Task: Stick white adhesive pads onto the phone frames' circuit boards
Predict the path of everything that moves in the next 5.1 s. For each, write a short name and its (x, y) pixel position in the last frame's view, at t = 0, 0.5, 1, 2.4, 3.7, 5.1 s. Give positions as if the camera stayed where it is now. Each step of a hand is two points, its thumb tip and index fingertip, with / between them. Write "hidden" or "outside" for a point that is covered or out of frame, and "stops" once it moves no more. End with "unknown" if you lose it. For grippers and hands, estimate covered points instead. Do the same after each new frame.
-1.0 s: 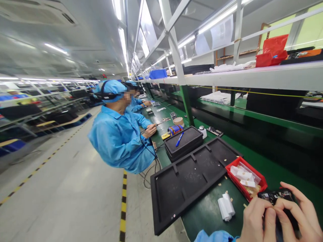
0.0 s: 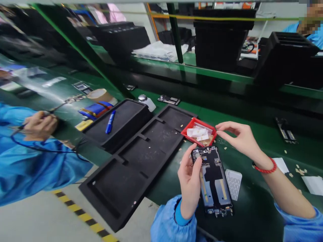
black phone frame with circuit board: (212, 181) (222, 174) (223, 173) (228, 173) (229, 180) (221, 178)
white sheet of adhesive pads: (233, 184) hidden hidden hidden (239, 193) hidden
left hand: (201, 155)/(196, 144) (215, 166)/(209, 148) (211, 168)/(209, 149) (221, 163)/(213, 146) (234, 178)/(238, 180) (218, 157)/(218, 159)
right hand: (217, 132)/(217, 133) (225, 166)/(224, 169) (226, 165)/(225, 169) (229, 163)/(233, 163) (243, 178)/(240, 177) (235, 180)/(243, 186)

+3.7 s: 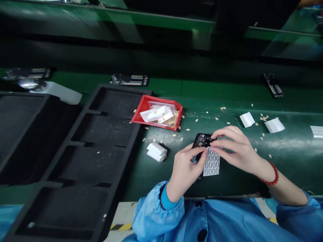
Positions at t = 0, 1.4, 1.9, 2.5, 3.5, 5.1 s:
black phone frame with circuit board: (201, 153) hidden (184, 158) (190, 157) (180, 148) hidden
white sheet of adhesive pads: (212, 162) hidden hidden hidden (217, 150) (217, 150)
left hand: (206, 150)/(211, 150) (180, 137)/(184, 138) (197, 168)/(206, 132) (200, 157)/(205, 121) (188, 163)/(199, 130) unknown
right hand: (213, 148)/(210, 148) (198, 160)/(206, 165) (197, 164)/(206, 169) (197, 166)/(206, 168) (197, 166)/(193, 169) (211, 164)/(203, 151)

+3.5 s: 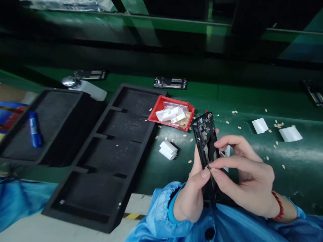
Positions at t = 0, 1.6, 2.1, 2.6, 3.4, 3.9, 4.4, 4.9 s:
black phone frame with circuit board: (208, 153) (219, 172) (213, 153) (256, 86) (272, 80) stops
white sheet of adhesive pads: (226, 155) (226, 155) (226, 155) (226, 155) (218, 150) (214, 145) (217, 147) (218, 150)
right hand: (212, 170)/(210, 173) (224, 169)/(222, 156) (222, 139)/(216, 121) (255, 70)/(258, 66) (194, 95)/(192, 98) (213, 140)/(214, 138) (216, 139)/(216, 143) (218, 139)/(217, 142)

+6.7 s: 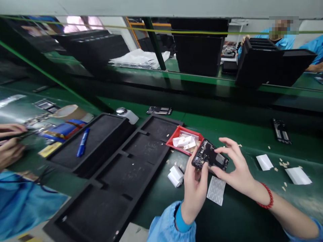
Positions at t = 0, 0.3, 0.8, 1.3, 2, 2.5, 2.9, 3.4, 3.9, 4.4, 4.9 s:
black phone frame with circuit board: (210, 158) (211, 164) (211, 164) (207, 170) (205, 176) (209, 176) (210, 176) (210, 175) (210, 174) (211, 174) (213, 176)
left hand: (206, 163)/(199, 149) (203, 169)/(206, 170) (199, 169)/(208, 167) (189, 166)/(191, 170) (191, 164)/(185, 152) (201, 171)/(192, 153) (202, 175)/(191, 155) (205, 173)/(195, 155) (203, 168)/(196, 153) (203, 168)/(197, 154) (202, 165)/(197, 145)
right hand: (212, 167)/(215, 155) (208, 161)/(206, 164) (204, 161)/(203, 163) (206, 134)/(206, 142) (208, 139)/(208, 143) (208, 168)/(207, 171) (210, 165)/(208, 169) (210, 165)/(209, 169) (212, 169)/(209, 167) (213, 165)/(212, 160) (214, 160)/(216, 150)

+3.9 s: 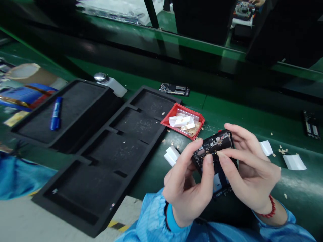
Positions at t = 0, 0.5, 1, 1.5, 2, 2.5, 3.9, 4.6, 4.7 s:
black phone frame with circuit board: (216, 163) (216, 163) (218, 165) (183, 157) (212, 165) (210, 166) (208, 167) (204, 174) (204, 175)
white sheet of adhesive pads: (213, 174) (213, 174) (213, 174) (213, 174) (220, 179) (221, 179) (220, 178) (234, 173) (234, 173)
left hand: (206, 155)/(201, 138) (207, 155)/(201, 139) (207, 152)/(202, 127) (183, 152)/(184, 139) (217, 166)/(220, 167) (217, 163)/(219, 166) (215, 162)/(216, 164) (206, 167)/(211, 148) (207, 167)/(212, 148)
right hand: (219, 157)/(216, 157) (220, 153)/(222, 149) (220, 146)/(225, 135) (223, 159)/(222, 152) (224, 166)/(219, 167) (229, 166)/(220, 166) (225, 170)/(224, 171) (215, 150)/(212, 149) (216, 149)/(212, 146)

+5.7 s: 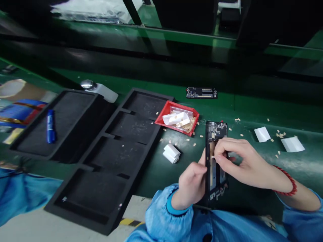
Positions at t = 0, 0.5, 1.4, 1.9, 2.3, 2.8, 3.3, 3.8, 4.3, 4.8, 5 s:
black phone frame with circuit board: (217, 160) (218, 153) (212, 149) (207, 146) (209, 147) (207, 149) (212, 149) (214, 151) (216, 152) stops
left hand: (209, 157)/(226, 144) (218, 163)/(222, 134) (206, 152)/(217, 132) (198, 163)/(208, 136) (201, 164)/(211, 136) (200, 161)/(212, 136) (204, 162)/(218, 136) (207, 167)/(217, 137) (214, 167)/(225, 135) (216, 166)/(223, 132) (219, 166)/(219, 129)
right hand: (217, 156)/(223, 167) (221, 162)/(229, 173) (218, 156)/(222, 162) (208, 161)/(206, 167) (211, 163)/(211, 168) (214, 162)/(214, 165) (216, 158)/(211, 164) (211, 162)/(214, 166) (213, 161)/(214, 166) (214, 162)/(217, 165) (215, 161)/(219, 166)

